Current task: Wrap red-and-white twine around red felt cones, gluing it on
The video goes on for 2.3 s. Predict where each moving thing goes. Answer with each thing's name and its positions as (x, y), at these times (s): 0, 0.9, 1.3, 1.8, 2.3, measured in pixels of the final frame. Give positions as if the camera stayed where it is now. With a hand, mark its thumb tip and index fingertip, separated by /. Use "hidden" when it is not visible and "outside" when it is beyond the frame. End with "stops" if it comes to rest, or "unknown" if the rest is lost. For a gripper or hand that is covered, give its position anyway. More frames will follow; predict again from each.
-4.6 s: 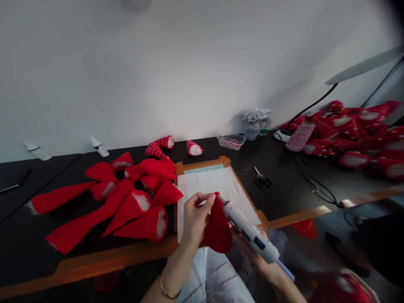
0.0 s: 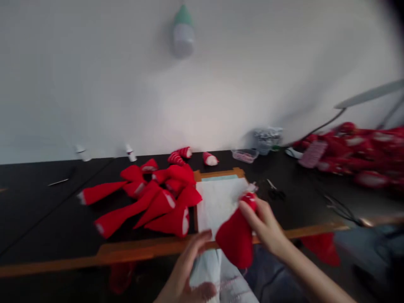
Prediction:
stuffed red felt cone: (237, 234) (226, 204) (230, 192) (233, 200) hidden
red-and-white twine: hidden (241, 237) (241, 217) (238, 226) (236, 225)
left hand: (215, 292)/(209, 241) (228, 208)/(225, 213) (218, 193)/(204, 178) (230, 188)/(223, 176) unknown
right hand: (239, 205)/(245, 217) (246, 234)/(247, 244) (241, 214)/(242, 223) (237, 221)/(241, 228) (237, 221)/(237, 224)

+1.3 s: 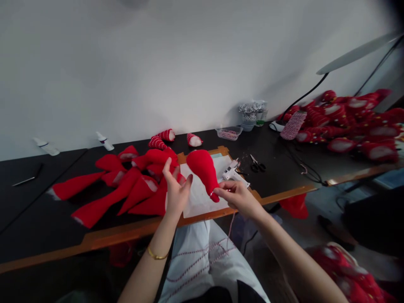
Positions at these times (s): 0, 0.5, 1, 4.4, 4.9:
stuffed red felt cone: (203, 171) (207, 179) hidden (209, 191) (209, 191)
red-and-white twine: (214, 194) (211, 201) (209, 201) (216, 190) (219, 186)
left hand: (192, 173)/(178, 160) (204, 167)/(199, 156) unknown
right hand: (213, 190)/(215, 198) (208, 198)/(215, 203) (209, 197)/(212, 200) (217, 185)/(218, 191) (220, 186)/(222, 187)

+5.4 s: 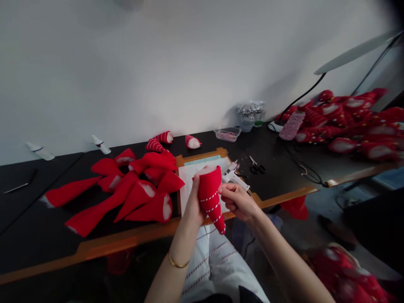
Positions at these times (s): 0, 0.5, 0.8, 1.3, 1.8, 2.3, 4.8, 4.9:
stuffed red felt cone: (211, 195) (212, 195) (213, 200) (211, 192) (215, 200) (215, 199) (233, 172) (233, 172)
red-and-white twine: (217, 194) (220, 189) (220, 191) (215, 197) (223, 189) (216, 197) (236, 174) (237, 173)
left hand: (196, 173)/(207, 169) (208, 177)/(200, 165) (203, 177)/(205, 168) (213, 181)/(197, 166) (207, 179)/(206, 168) (212, 180)/(201, 169) (223, 222)/(225, 218) (217, 212)/(220, 209)
right hand: (218, 188)/(218, 194) (219, 188)/(222, 192) (221, 188)/(221, 192) (215, 194)/(219, 195) (224, 187)/(225, 191) (219, 192)/(224, 195) (253, 163)/(255, 175) (253, 164)/(256, 175)

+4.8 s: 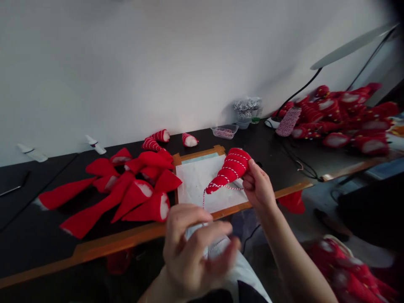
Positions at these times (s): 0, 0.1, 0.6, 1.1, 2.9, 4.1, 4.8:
stuffed red felt cone: (230, 169) (230, 170) (228, 172) (220, 182) (211, 209) (217, 205) (213, 203)
red-and-white twine: (234, 172) (234, 171) (235, 167) (230, 172) (216, 191) (217, 194) (240, 183)
left hand: (220, 220)/(222, 216) (214, 210)/(217, 207) (209, 204)/(212, 188) (216, 202)/(218, 185) (210, 193)/(218, 191) (215, 188)/(217, 184) (212, 186)/(210, 188)
right hand: (250, 160)/(252, 172) (250, 161)/(253, 172) (248, 162)/(251, 175) (237, 170)/(239, 180) (222, 185)/(220, 178) (217, 188)/(216, 188) (270, 170)/(266, 174)

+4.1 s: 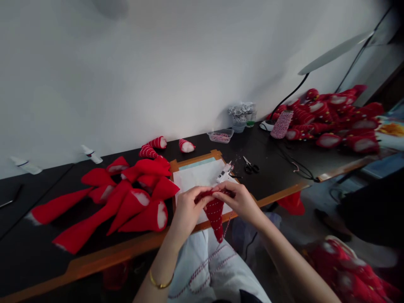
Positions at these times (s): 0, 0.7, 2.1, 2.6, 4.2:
black-handled scissors: (249, 166) (249, 166) (228, 207) (229, 207) (252, 167)
red-and-white twine: (213, 200) (237, 188) (216, 194) (216, 196) (208, 199)
left hand: (212, 195)/(213, 190) (209, 192)/(207, 194) (211, 193)/(208, 195) (212, 193)/(210, 195) (208, 198)/(208, 199)
right hand: (213, 194)/(212, 194) (266, 174)/(263, 178) (225, 209)/(225, 221) (226, 207)/(223, 219) (209, 200)/(208, 203)

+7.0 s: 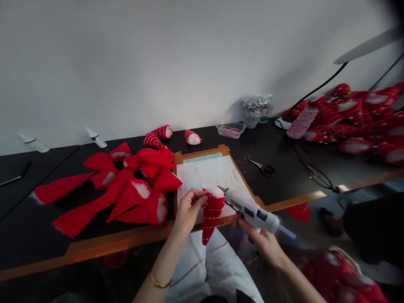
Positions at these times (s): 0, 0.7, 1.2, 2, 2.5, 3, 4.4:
white hot glue gun: (251, 212) (239, 220) (240, 220) (240, 222) (239, 222) (238, 221) (251, 216)
red-and-white twine: (211, 210) (211, 211) (210, 211) (210, 211) (211, 211) (211, 212) (217, 204)
left hand: (208, 196)/(206, 196) (208, 196)/(206, 197) (210, 197)/(207, 197) (209, 196)/(207, 197) (208, 194)/(206, 197) (208, 195)/(206, 198) (214, 188)/(211, 188)
right hand: (240, 219)/(236, 221) (232, 228)/(229, 232) (232, 229)/(229, 234) (232, 231)/(234, 238) (232, 227)/(230, 234) (231, 226)/(228, 228) (235, 217)/(231, 222)

